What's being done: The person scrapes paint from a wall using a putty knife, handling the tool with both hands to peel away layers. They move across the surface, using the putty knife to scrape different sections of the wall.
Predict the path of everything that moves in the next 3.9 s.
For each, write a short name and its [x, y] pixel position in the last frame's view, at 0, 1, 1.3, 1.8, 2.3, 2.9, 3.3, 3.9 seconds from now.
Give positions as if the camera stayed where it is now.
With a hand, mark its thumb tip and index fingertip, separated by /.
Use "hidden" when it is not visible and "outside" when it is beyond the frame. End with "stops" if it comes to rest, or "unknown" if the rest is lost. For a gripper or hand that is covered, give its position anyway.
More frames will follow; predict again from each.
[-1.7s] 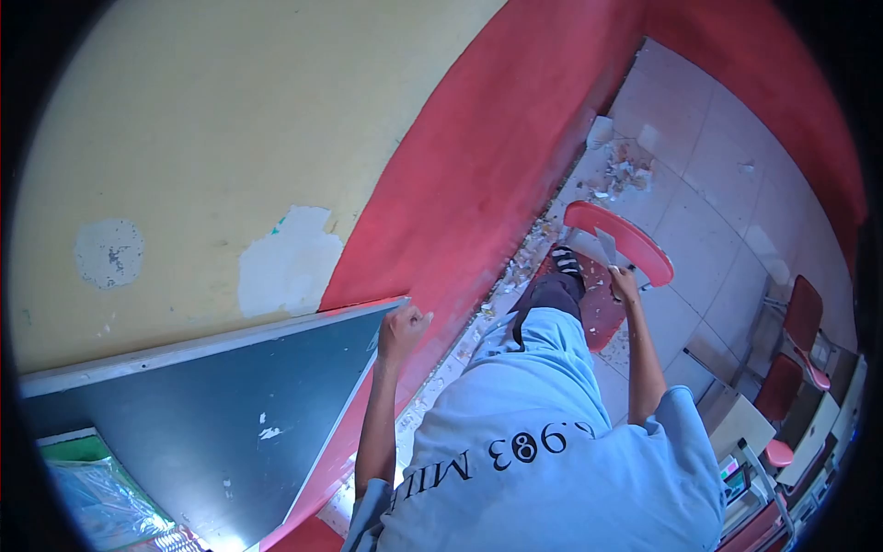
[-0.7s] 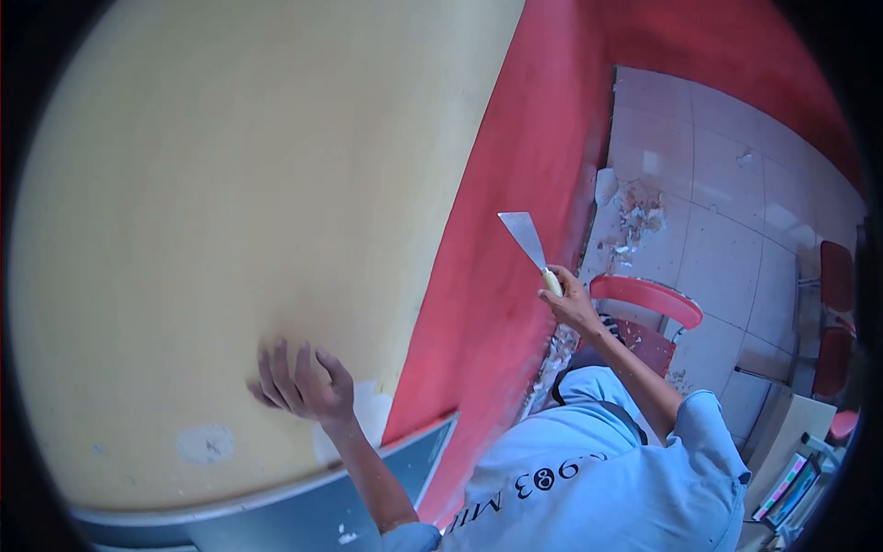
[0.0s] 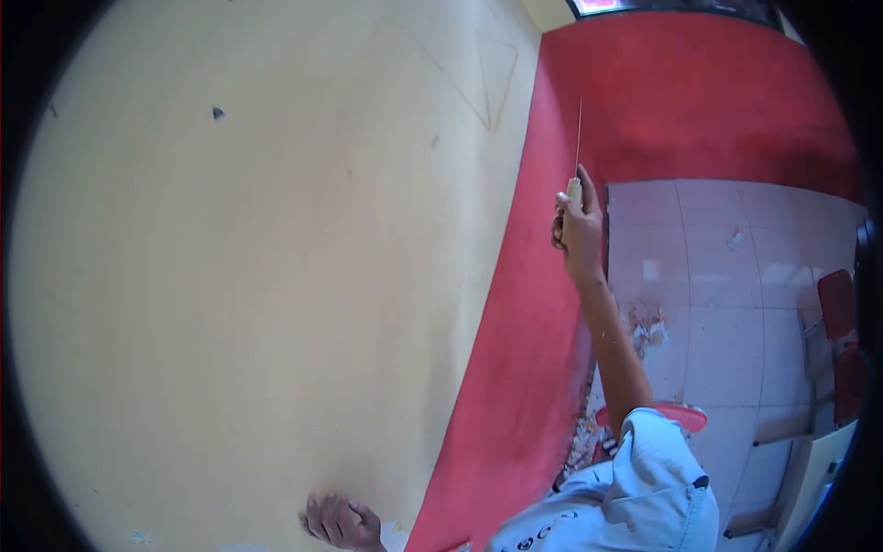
metal putty knife with cream handle: [577, 172] [620, 341] [536, 222] [445, 290] [442, 314] [67, 234] hidden hidden
left hand: [342, 502]/[338, 499] [338, 502]/[334, 501] [343, 512]/[338, 509] [386, 491]/[332, 476] [311, 501]/[264, 495] [187, 523]/[140, 531] [196, 506]/[152, 504] [277, 517]/[238, 507]
right hand: [555, 197]/[571, 169] [633, 365]/[622, 349] [531, 281]/[541, 234] [443, 339]/[433, 294] [423, 364]/[405, 314] [96, 239]/[70, 221] unknown

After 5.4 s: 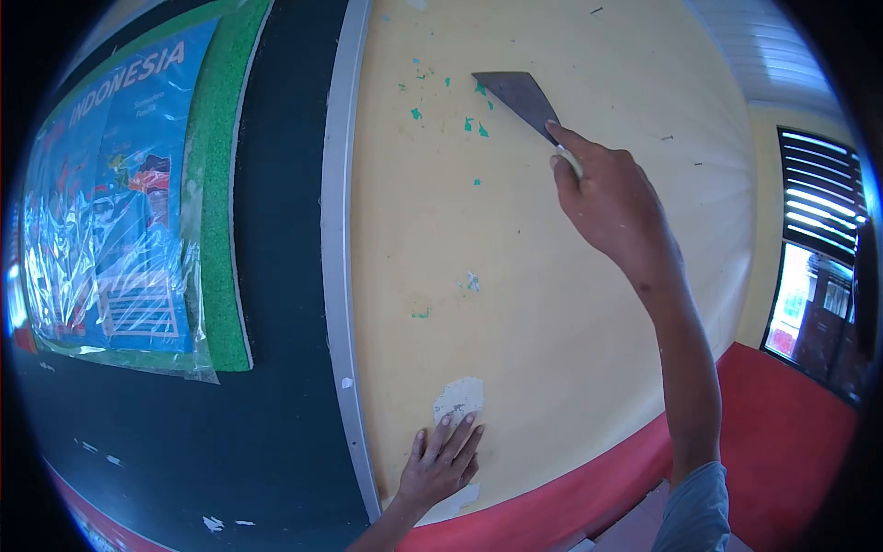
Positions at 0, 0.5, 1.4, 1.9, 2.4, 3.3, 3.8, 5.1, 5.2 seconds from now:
metal putty knife with cream handle: [545, 127] [545, 135] [543, 137] [542, 137] [565, 122] [564, 101] [549, 97] [506, 162] [522, 154]
right hand: [567, 162]/[558, 134] [561, 170]/[555, 143] [562, 169]/[556, 143] [563, 167]/[556, 136] [588, 150]/[574, 124] [604, 127]/[584, 101] [591, 122]/[575, 99] [528, 196]/[516, 162] [533, 193]/[523, 161]

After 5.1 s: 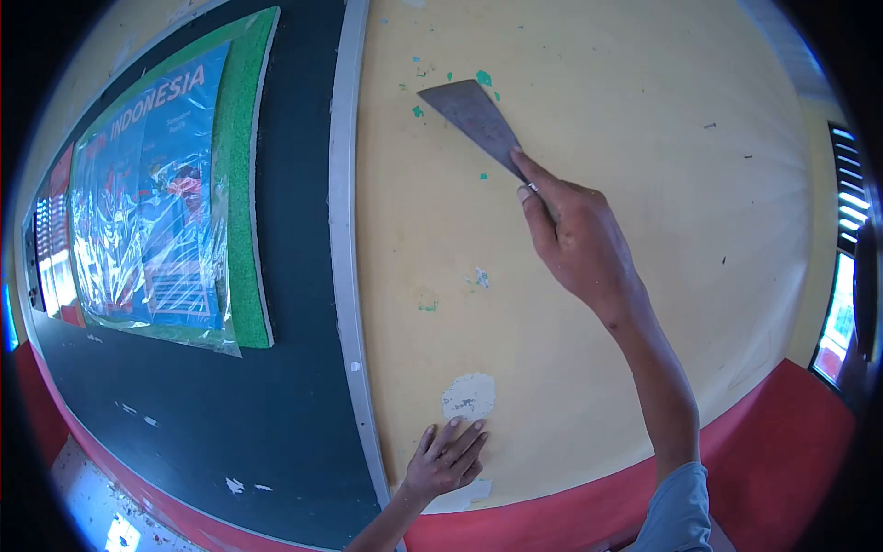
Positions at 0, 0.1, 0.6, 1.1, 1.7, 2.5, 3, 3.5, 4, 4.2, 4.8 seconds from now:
metal putty knife with cream handle: [506, 155] [524, 146] [513, 154] [528, 184] [595, 147] [572, 156] [594, 144] [573, 197] [554, 211] [533, 227] [463, 220]
left hand: [475, 454]/[483, 433] [474, 455]/[483, 434] [475, 452]/[484, 433] [472, 454]/[481, 438] [475, 453]/[482, 435] [475, 453]/[482, 434] [470, 453]/[481, 436] [479, 412]/[490, 391] [515, 183]/[527, 161] [496, 185]/[513, 163] [462, 174]/[491, 161]
right hand: [529, 190]/[520, 155] [536, 187]/[528, 153] [538, 193]/[528, 157] [551, 220]/[544, 182] [610, 183]/[598, 149] [599, 186]/[587, 148] [609, 180]/[594, 142] [593, 229]/[582, 195] [559, 271]/[566, 200] [538, 287]/[541, 236] [430, 260]/[399, 255]

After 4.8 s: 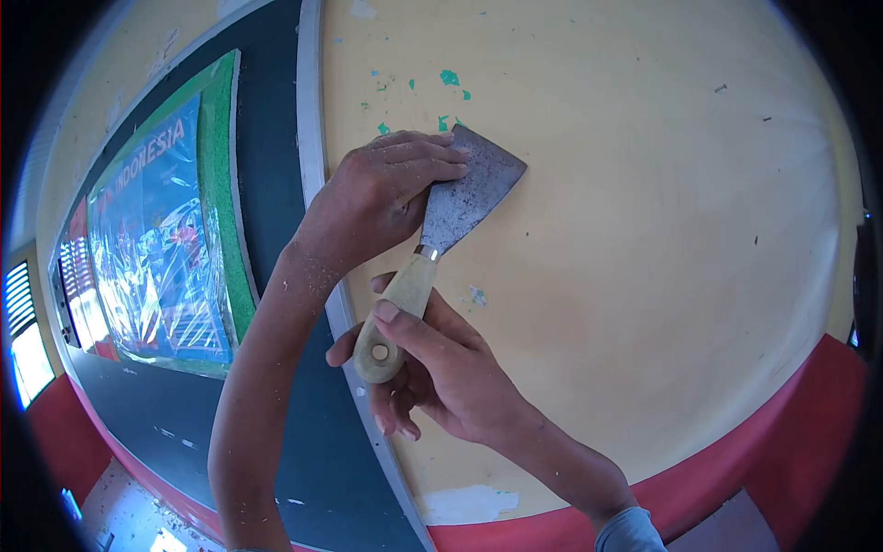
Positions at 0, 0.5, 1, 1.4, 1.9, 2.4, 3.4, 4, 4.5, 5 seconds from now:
metal putty knife with cream handle: [433, 243] [417, 221] [424, 223] [450, 247] [489, 236] [503, 245] [558, 170] [561, 171] [544, 166] [553, 166]
left hand: [436, 189]/[463, 170] [437, 187]/[457, 156] [441, 183]/[463, 157] [441, 193]/[469, 166] [458, 185]/[482, 156] [467, 187]/[485, 157] [516, 175]/[509, 140] [512, 175]/[506, 140] stops
right hand: [387, 297]/[367, 289] [347, 256]/[322, 273] [362, 260]/[340, 273] [406, 294]/[398, 260] [474, 288]/[488, 217] [492, 293]/[489, 227] [588, 212]/[581, 184] [593, 211]/[585, 181] [576, 212]/[567, 183] [586, 203]/[574, 169]

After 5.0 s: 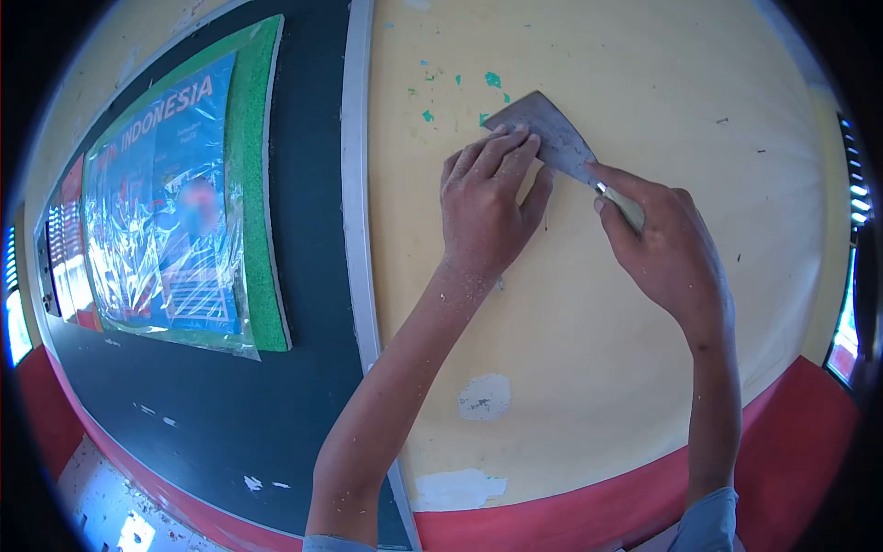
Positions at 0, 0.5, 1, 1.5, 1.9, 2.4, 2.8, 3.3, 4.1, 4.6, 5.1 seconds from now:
metal putty knife with cream handle: [582, 172] [599, 192] [595, 192] [574, 180] [571, 199] [564, 200] [567, 194] [568, 201] [564, 177] [555, 169] [584, 227]
left hand: [540, 176]/[538, 143] [546, 188]/[547, 157] [546, 188]/[547, 154] [539, 182]/[531, 147] [520, 186]/[529, 154] [517, 185]/[528, 153] [520, 183]/[531, 153] [519, 188]/[532, 157] [528, 185]/[538, 150] [527, 175]/[533, 148] [539, 223]/[556, 197]
right hand: [610, 207]/[599, 177] [620, 224]/[610, 190] [621, 226]/[608, 191] [602, 217]/[592, 190] [593, 263]/[589, 205] [575, 266]/[581, 206] [585, 261]/[587, 201] [586, 268]/[585, 211] [590, 237]/[584, 184] [580, 232]/[572, 178] [603, 286]/[597, 231]

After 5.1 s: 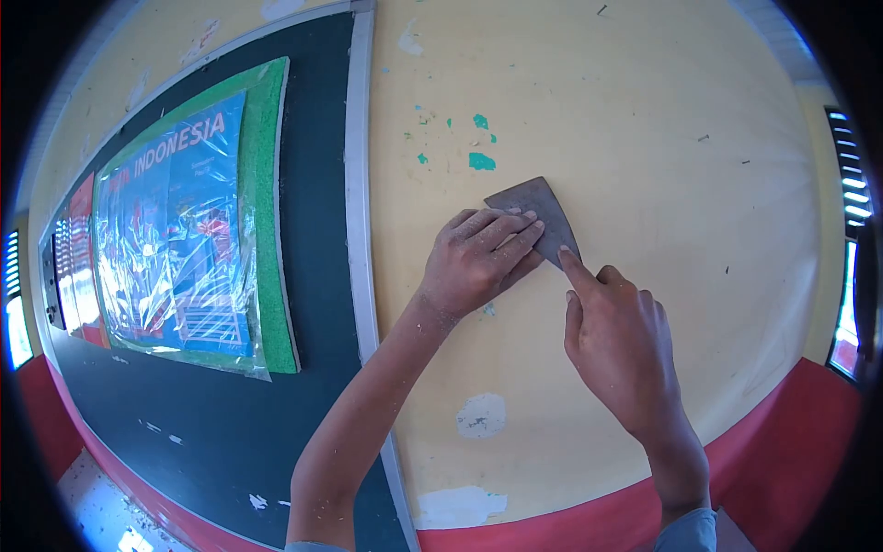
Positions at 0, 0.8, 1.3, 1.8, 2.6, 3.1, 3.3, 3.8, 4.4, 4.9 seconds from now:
metal putty knife with cream handle: [564, 255] [552, 272] [551, 249] [548, 221] [478, 270] [471, 249] [471, 241] [475, 243] [506, 246] [541, 230]
left hand: [525, 253]/[538, 229] [516, 269]/[527, 247] [522, 251]/[526, 224] [518, 220]/[525, 195] [459, 237]/[486, 214] [463, 219]/[490, 197] [465, 210]/[490, 188] [466, 208]/[495, 192] [477, 211]/[498, 185] [498, 214]/[518, 186]
right hand: [582, 307]/[575, 258] [563, 326]/[559, 274] [565, 304]/[560, 252] [566, 276]/[563, 227] [458, 302]/[445, 278] [441, 269]/[429, 254] [442, 262]/[432, 248] [445, 268]/[432, 258] [495, 274]/[476, 254] [550, 281]/[553, 232]

